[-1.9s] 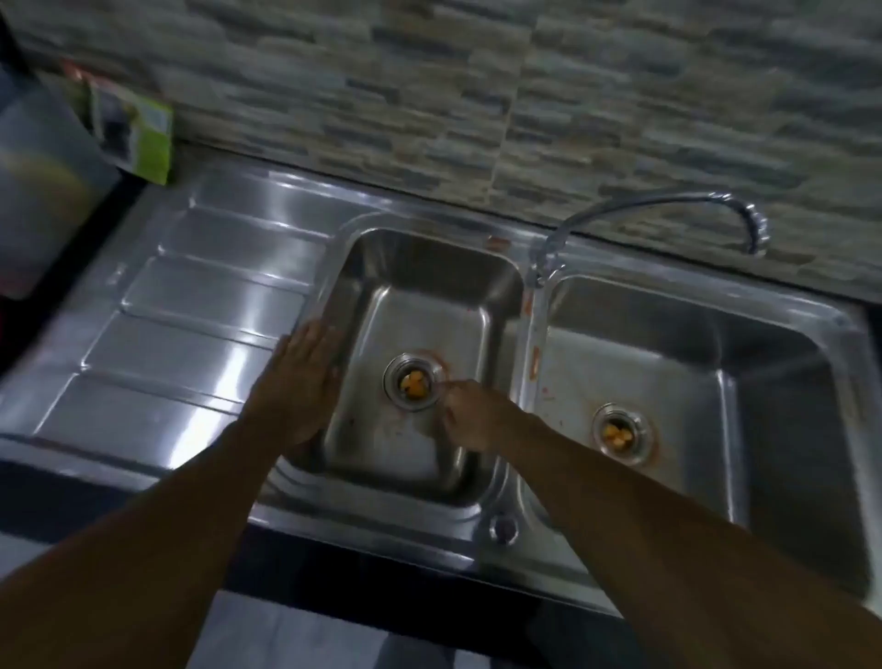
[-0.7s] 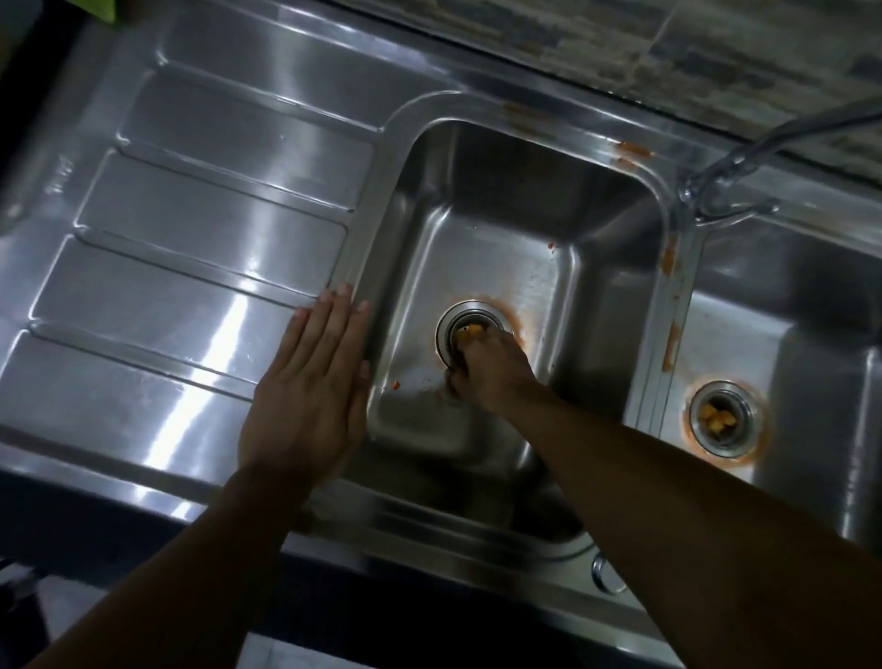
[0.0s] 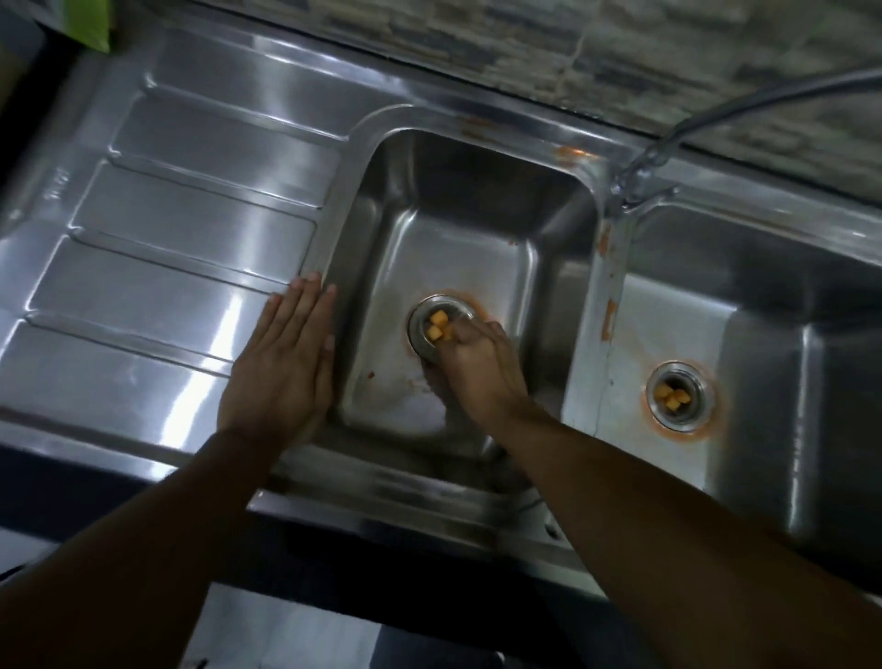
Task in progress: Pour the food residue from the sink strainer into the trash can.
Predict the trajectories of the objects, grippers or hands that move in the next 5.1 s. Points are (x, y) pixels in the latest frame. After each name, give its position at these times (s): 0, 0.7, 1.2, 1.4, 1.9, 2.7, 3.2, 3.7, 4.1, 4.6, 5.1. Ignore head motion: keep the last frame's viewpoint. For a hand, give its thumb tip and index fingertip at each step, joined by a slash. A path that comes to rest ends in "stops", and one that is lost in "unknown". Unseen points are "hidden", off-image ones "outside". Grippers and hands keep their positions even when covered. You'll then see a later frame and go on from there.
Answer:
metal sink strainer basket: (440, 327) (692, 376) (635, 407) (626, 412) (628, 423) stops
metal sink strainer basket: (675, 397) (675, 397) (675, 397) (675, 397) (675, 397) (675, 390) (710, 411) (728, 442) (734, 457) stops
left hand: (329, 340)/(328, 291) (626, 413)/(619, 355) (630, 416)/(625, 361) (627, 418)/(632, 366) (634, 432)/(639, 381) (628, 427)/(639, 378) (621, 427)/(641, 379) (626, 428)/(645, 376) (652, 442)/(648, 387) (854, 576)/(826, 529) (824, 567)/(804, 534)
right hand: (447, 361)/(442, 340) (709, 426)/(710, 425) (652, 431)/(646, 417) (643, 436)/(636, 417) (686, 418)/(676, 409) (674, 423)/(669, 406) (718, 439)/(711, 433) (730, 452)/(733, 464) (763, 477)/(762, 466) outside outside

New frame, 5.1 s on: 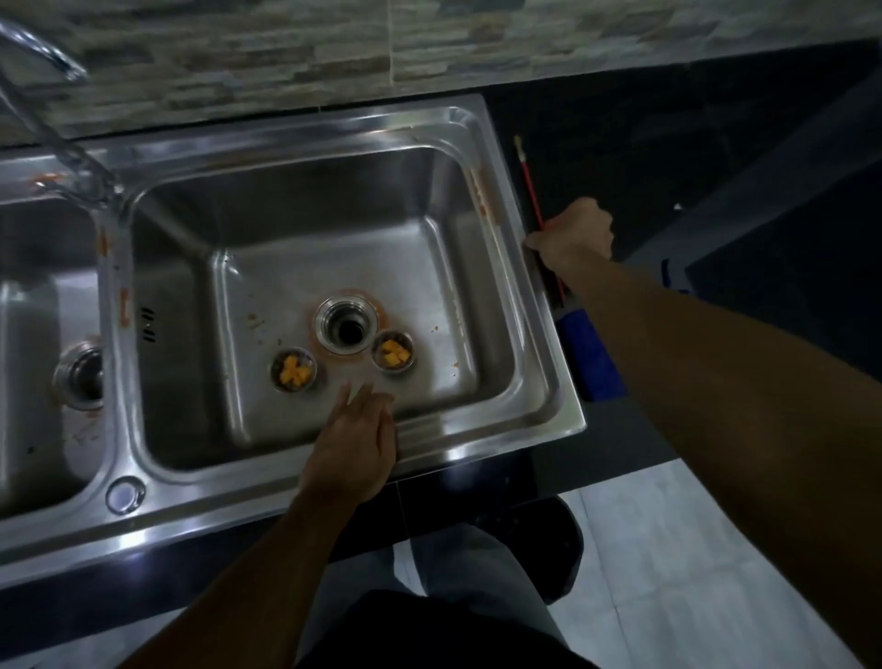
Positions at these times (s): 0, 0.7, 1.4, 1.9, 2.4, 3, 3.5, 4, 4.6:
metal sink strainer basket: (294, 371) (294, 371) (297, 371) (301, 369) (426, 413) (608, 575) (580, 551) (550, 542) (540, 540)
thin red paintbrush: (539, 218) (392, 312) (376, 400) (390, 412) (570, 498) outside outside (601, 641) (580, 638)
left hand: (384, 414)/(389, 393) (299, 387)/(304, 374) (305, 403)/(287, 347) (312, 397)/(293, 348) (443, 460)/(431, 384) (623, 634)/(614, 557) (586, 590)/(593, 537) (555, 573)/(564, 535) (544, 567)/(551, 527)
right hand: (528, 242)/(555, 230) (376, 332)/(380, 312) (364, 386)/(353, 379) (379, 388)/(375, 374) (567, 470)/(552, 436) outside/(723, 635) (635, 641)/(632, 612) (594, 611)/(587, 589) (572, 612)/(576, 593)

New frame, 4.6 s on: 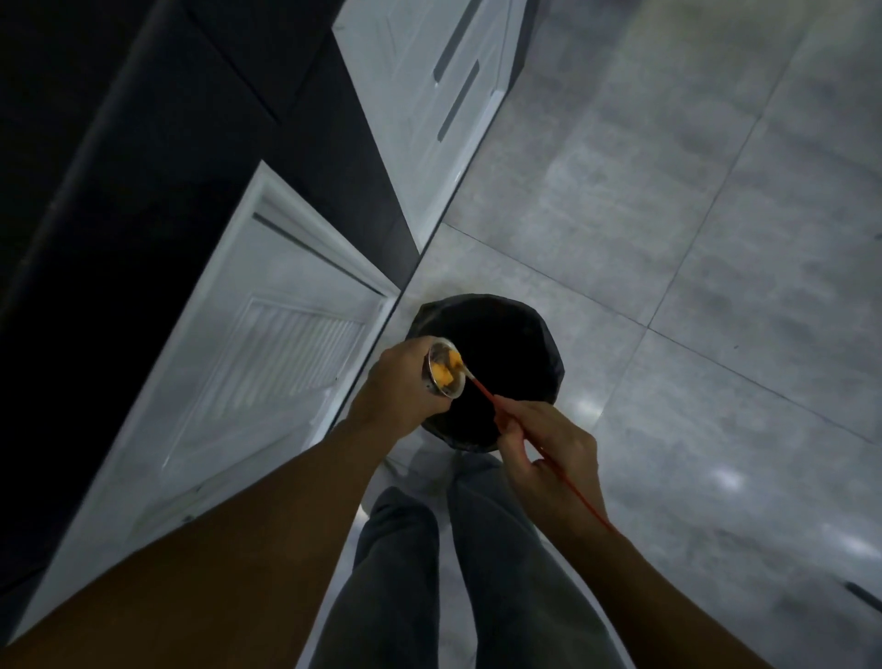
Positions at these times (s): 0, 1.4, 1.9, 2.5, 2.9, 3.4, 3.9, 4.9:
metal sink strainer basket: (444, 368) (443, 378) (437, 380) (437, 381) (438, 383) (441, 389) (440, 390) (82, 443)
thin red paintbrush: (533, 444) (524, 448) (536, 448) (541, 440) (533, 436) (514, 432) (522, 442) (436, 496)
left hand: (461, 395)/(440, 343) (455, 404)/(445, 359) (446, 409)/(433, 356) (446, 411)/(434, 360) (448, 414)/(432, 361) (452, 415)/(438, 369) (450, 413)/(437, 376) (193, 515)/outside
right hand: (508, 421)/(494, 395) (494, 419)/(475, 399) (511, 420)/(495, 402) (515, 413)/(499, 397) (503, 415)/(487, 401) (483, 409)/(467, 396) (491, 418)/(476, 405) (424, 492)/(366, 372)

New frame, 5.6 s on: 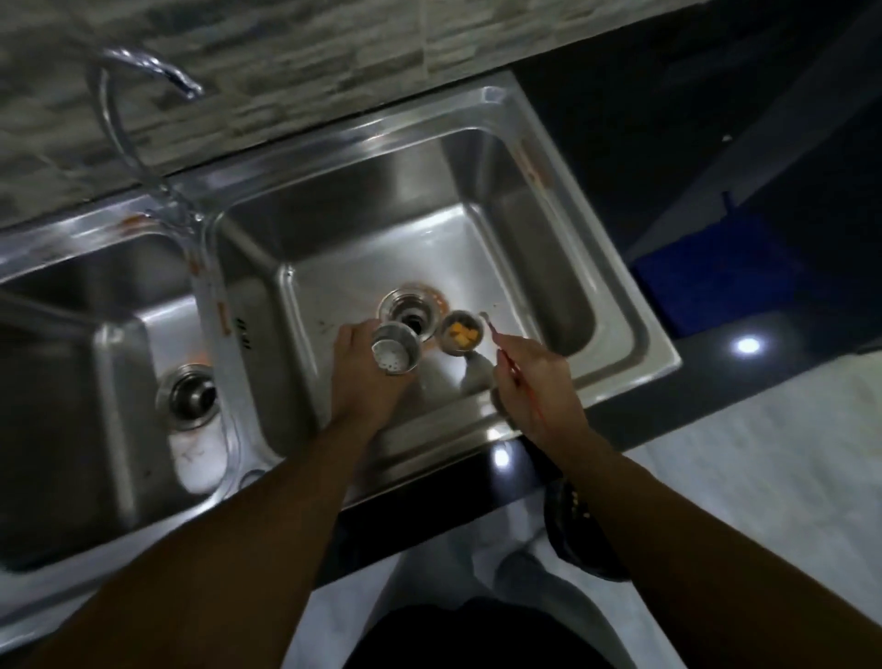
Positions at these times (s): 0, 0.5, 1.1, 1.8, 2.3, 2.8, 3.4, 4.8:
metal sink strainer basket: (394, 349) (386, 369) stops
metal sink strainer basket: (460, 332) (460, 332) (462, 331) (488, 346) (750, 501) (706, 519) (650, 513) (630, 516)
thin red paintbrush: (515, 372) (503, 352) (513, 339) (627, 403) outside (803, 661) (709, 613) (692, 608)
left hand: (417, 371)/(391, 330) (394, 390)/(377, 350) (481, 360)/(453, 309) (511, 385)/(483, 323) (764, 555)/(762, 484) (710, 549)/(717, 499) (647, 532)/(658, 498) (625, 536)/(637, 499)
right hand: (507, 348)/(494, 340) (493, 343)/(490, 329) (500, 336)/(505, 317) (610, 368)/(599, 336) outside (780, 610)/(763, 582) (697, 576)/(693, 552) (679, 572)/(673, 552)

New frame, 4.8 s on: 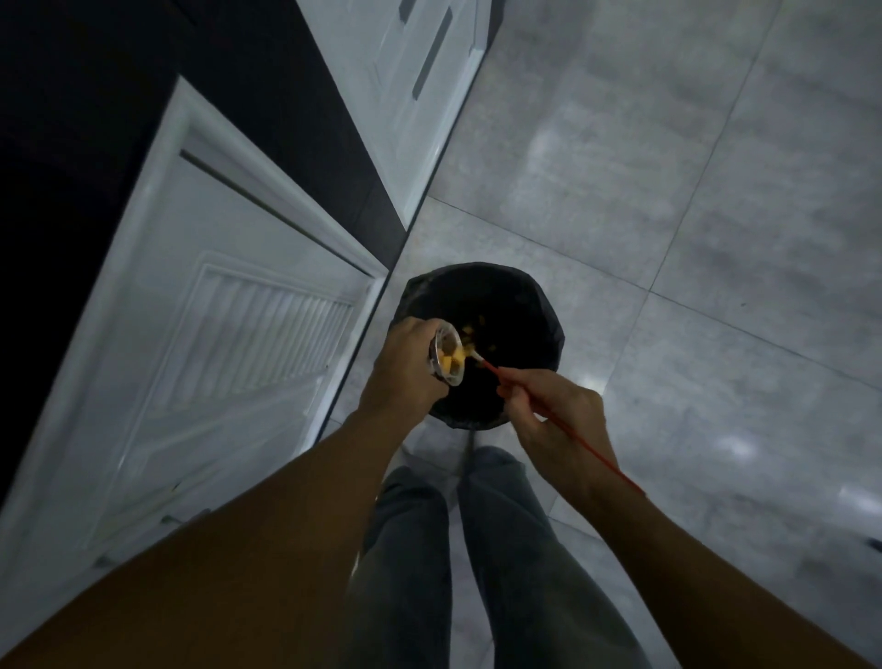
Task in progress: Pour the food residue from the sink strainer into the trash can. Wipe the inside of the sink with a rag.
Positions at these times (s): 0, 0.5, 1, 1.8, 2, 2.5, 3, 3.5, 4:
metal sink strainer basket: (446, 353) (452, 349) (450, 351) outside hidden outside outside stops
thin red paintbrush: (555, 421) (556, 413) (552, 412) (443, 492) hidden outside outside outside hidden
left hand: (452, 385)/(440, 325) (458, 380)/(446, 321) (458, 381)/(443, 327) outside unknown

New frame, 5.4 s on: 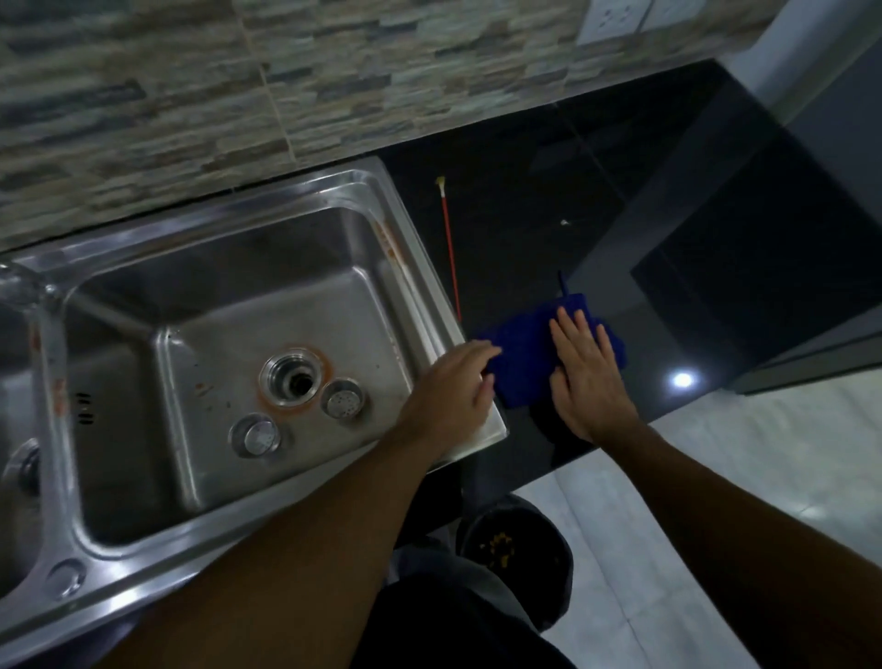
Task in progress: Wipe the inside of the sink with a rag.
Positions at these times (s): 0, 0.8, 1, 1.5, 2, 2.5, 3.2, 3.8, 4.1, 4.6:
blue cleaning rag: (542, 350) (516, 352) (463, 366) (146, 426) (80, 516) (43, 351) (34, 352) (57, 457) (41, 370) (45, 341)
left hand: (489, 375)/(496, 346) (490, 380)/(488, 362) (407, 394)/(404, 380) (9, 572)/(21, 530) outside outside outside outside outside outside
right hand: (554, 369)/(553, 319) (515, 379)/(496, 336) (494, 384)/(469, 340) (167, 445)/(119, 398) (38, 566)/(16, 502) (24, 386)/(9, 349) (31, 382)/(8, 343) (53, 503)/(13, 453) (41, 408)/(18, 360) (7, 355)/outside

